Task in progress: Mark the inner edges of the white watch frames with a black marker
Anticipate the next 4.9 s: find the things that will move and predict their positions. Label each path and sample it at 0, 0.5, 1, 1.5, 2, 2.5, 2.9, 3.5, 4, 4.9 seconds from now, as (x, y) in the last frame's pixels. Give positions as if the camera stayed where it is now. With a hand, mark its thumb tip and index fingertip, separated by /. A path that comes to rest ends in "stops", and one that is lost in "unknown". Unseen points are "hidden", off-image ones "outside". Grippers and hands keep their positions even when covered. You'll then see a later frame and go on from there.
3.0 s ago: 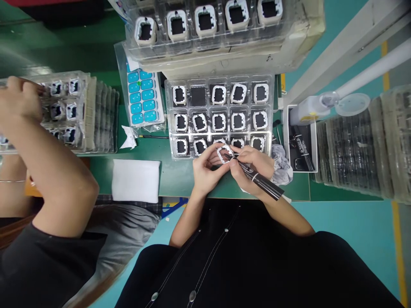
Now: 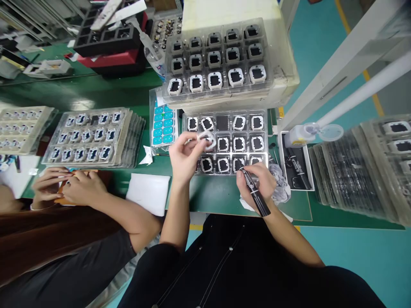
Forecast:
white watch frame: (206, 140) (223, 168) (226, 167) (228, 169) stops
left hand: (178, 140)/(171, 140) (194, 170)/(188, 160) (207, 174)/(196, 160) (204, 172)/(200, 161) (203, 171)/(201, 162) (201, 171)/(202, 162) (201, 170)/(201, 161) (202, 170)/(201, 161) (202, 171)/(200, 161) (209, 176)/(199, 160)
right hand: (206, 169)/(209, 167) (205, 170)/(209, 166) (206, 170)/(211, 166) (203, 172)/(205, 172) (203, 172)/(204, 172) (204, 171)/(204, 172) (202, 170)/(201, 172) (204, 169)/(203, 172) (202, 170)/(201, 172) (207, 173)/(210, 172)

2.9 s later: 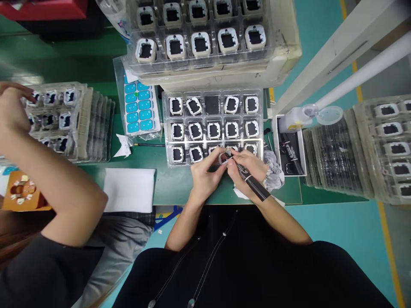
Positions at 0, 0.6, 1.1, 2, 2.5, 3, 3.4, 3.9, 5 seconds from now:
black marker: (250, 180) (252, 179) (252, 179) (261, 182) (266, 192) (265, 192) (267, 192) (269, 190) (269, 184)
white watch frame: (225, 157) (226, 156) (225, 157) (228, 161) (235, 143) (226, 108) (226, 106) (225, 102) (225, 102)
white watch frame: (231, 104) (231, 104) (231, 104) (231, 104) (231, 104) (231, 104) (242, 104) (232, 112) (231, 155)
left hand: (194, 159)/(195, 150) (196, 159)/(195, 150) (195, 160)/(193, 149) (204, 165)/(192, 148) (198, 145)/(192, 126) (185, 108)/(183, 94) (207, 103)/(198, 102) (201, 114)/(183, 117) (208, 165)/(196, 148)
right hand: (197, 160)/(196, 162) (199, 158)/(198, 161) (196, 160)/(196, 162) (203, 162)/(206, 162) (206, 164)/(211, 164) (205, 162)/(208, 163) (208, 162)/(210, 164) (208, 163)/(212, 163) (209, 162)/(211, 161)

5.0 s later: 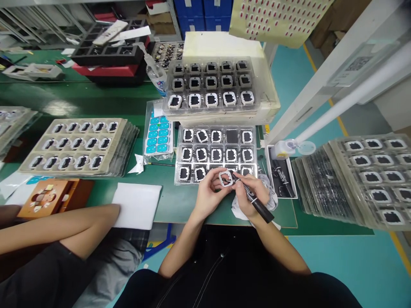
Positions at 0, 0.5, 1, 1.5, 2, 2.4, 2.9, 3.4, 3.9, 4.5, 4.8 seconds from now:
black marker: (254, 201) (254, 196) (251, 199) (249, 199) stops

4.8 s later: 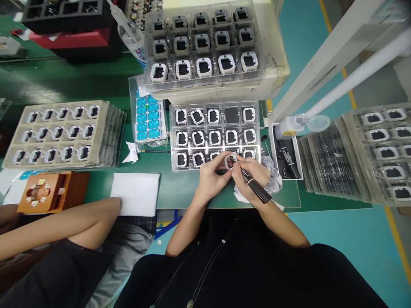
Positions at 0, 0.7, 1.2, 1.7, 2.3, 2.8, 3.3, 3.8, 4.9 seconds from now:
black marker: (253, 184) (261, 186) (264, 185) (266, 189) (274, 191) (279, 204) (278, 201) (279, 197) (266, 188)
white watch frame: (231, 161) (231, 162) (232, 162) (232, 162) (235, 162) (233, 160) (237, 119) hidden (230, 121)
white watch frame: (249, 114) (249, 114) (249, 114) (249, 114) (249, 114) (249, 114) (249, 114) (254, 115) (233, 167)
left hand: (202, 165)/(202, 152) (206, 167)/(201, 153) (207, 169)/(201, 153) (208, 170)/(201, 152) (208, 169)/(201, 153) (207, 163)/(201, 145) (202, 114)/(197, 98) (223, 115)/(220, 110) (210, 171)/(204, 154)
right hand: (204, 163)/(201, 168) (208, 166)/(210, 167) (212, 164)/(213, 165) (214, 168)/(216, 167) (219, 166)/(223, 165) (231, 179)/(233, 180) (228, 174)/(229, 176) (230, 173)/(233, 174) (214, 168)/(215, 169)

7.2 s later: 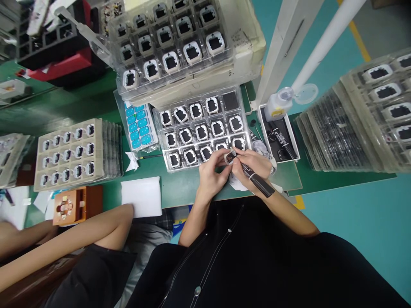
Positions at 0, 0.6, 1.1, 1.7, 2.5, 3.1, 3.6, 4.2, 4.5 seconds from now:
black marker: (254, 177) (257, 177) (255, 178) (268, 176) (271, 186) (275, 188) stops
white watch frame: (230, 157) (233, 158) (231, 158) (232, 159) (235, 159) (239, 157) (237, 158) (234, 160) (235, 162)
left hand: (201, 161)/(198, 150) (202, 162)/(199, 150) (201, 163)/(197, 150) (208, 167)/(195, 149) (212, 165)/(197, 151) (211, 165)/(199, 146) (210, 166)/(198, 147) (206, 168)/(191, 150) (207, 170)/(194, 154)
right hand: (202, 158)/(199, 161) (204, 157)/(203, 162) (203, 158)/(200, 163) (210, 158)/(211, 160) (217, 166)/(220, 163) (220, 166)/(225, 164) stops

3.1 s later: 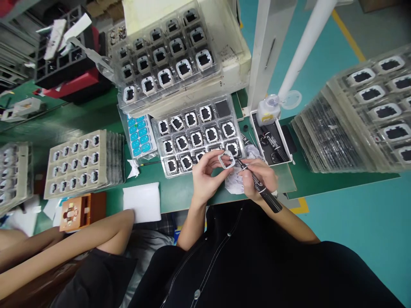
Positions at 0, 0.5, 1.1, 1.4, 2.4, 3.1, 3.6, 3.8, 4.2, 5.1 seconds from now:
black marker: (262, 189) (264, 190) (265, 188) (265, 189) (268, 190) (271, 190) (271, 188) (270, 188) (270, 185) (279, 178)
white watch frame: (226, 160) (224, 161) (221, 163) (223, 165) (233, 128) (228, 121) (233, 103) (233, 103) (228, 97) (228, 97)
left hand: (203, 169)/(191, 151) (202, 170)/(190, 152) (197, 172)/(184, 155) (198, 174)/(186, 159) (198, 127)/(195, 121) (185, 120)/(186, 120) (189, 101)/(189, 108) (193, 108)/(194, 111) (183, 139)/(181, 140) (167, 165)/(167, 167)
right hand: (210, 170)/(214, 167) (212, 171)/(216, 167) (213, 169)/(218, 166) (213, 169)/(217, 166) (214, 170)/(218, 167) (217, 170)/(221, 167) (214, 168)/(216, 167) (214, 168)/(216, 167) (216, 168)/(219, 165) (234, 163)/(237, 165)

